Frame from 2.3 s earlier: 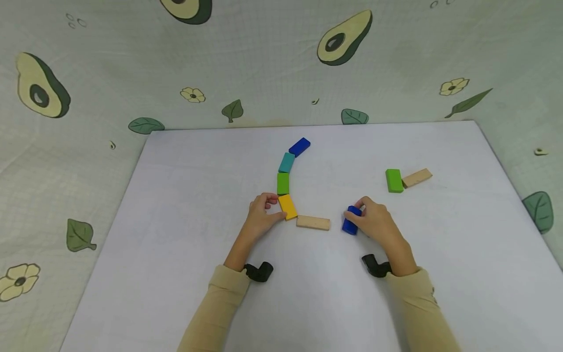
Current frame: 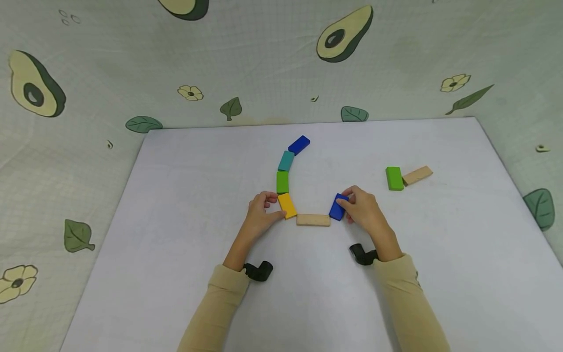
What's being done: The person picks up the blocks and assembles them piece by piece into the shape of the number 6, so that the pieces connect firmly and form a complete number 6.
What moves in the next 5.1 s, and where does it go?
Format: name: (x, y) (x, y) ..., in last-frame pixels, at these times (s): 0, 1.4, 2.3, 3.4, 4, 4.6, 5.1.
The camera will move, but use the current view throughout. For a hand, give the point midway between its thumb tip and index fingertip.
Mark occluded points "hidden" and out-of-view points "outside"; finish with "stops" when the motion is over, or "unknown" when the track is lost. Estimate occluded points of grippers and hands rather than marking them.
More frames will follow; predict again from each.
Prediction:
plain wooden block: (418, 175) (418, 175) (416, 180) (378, 179) (343, 178) (333, 182) (332, 184)
right hand: (344, 199) (414, 172) (420, 182) (380, 176) (344, 174) (336, 179) (335, 181)

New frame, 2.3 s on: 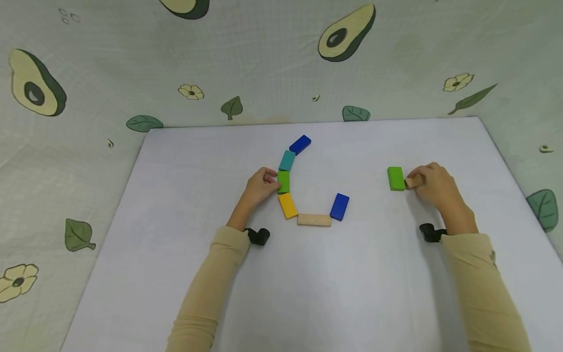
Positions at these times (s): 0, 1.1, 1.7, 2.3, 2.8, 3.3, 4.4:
plain wooden block: (418, 180) (379, 180) (344, 178) (335, 182) (333, 184) stops
right hand: (422, 183) (381, 177) (345, 174) (337, 179) (336, 181) (334, 182) (375, 164)

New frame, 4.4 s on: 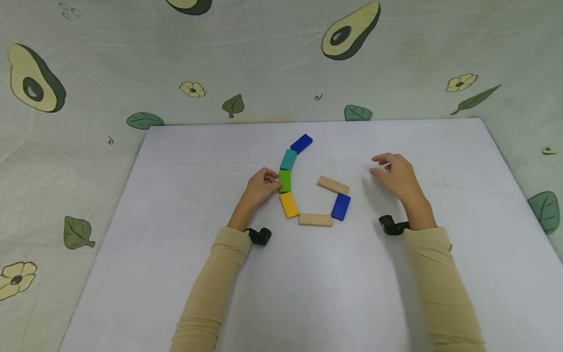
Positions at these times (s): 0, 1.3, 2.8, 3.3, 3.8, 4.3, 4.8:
green rectangular block: hidden (379, 171) (304, 178) stops
right hand: (377, 164) (387, 172) (307, 178) (306, 180) (306, 176) (331, 179) (333, 183)

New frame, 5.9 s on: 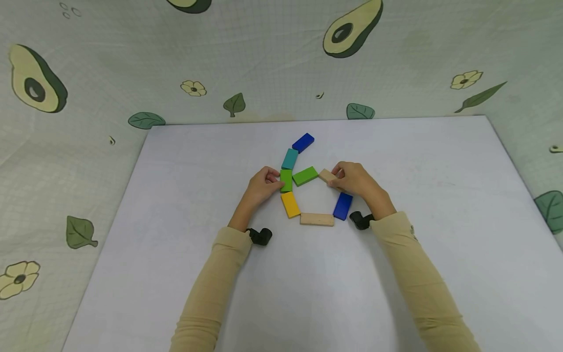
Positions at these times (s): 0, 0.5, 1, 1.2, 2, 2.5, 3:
right hand: (334, 179) (334, 178) (352, 189) (354, 198) stops

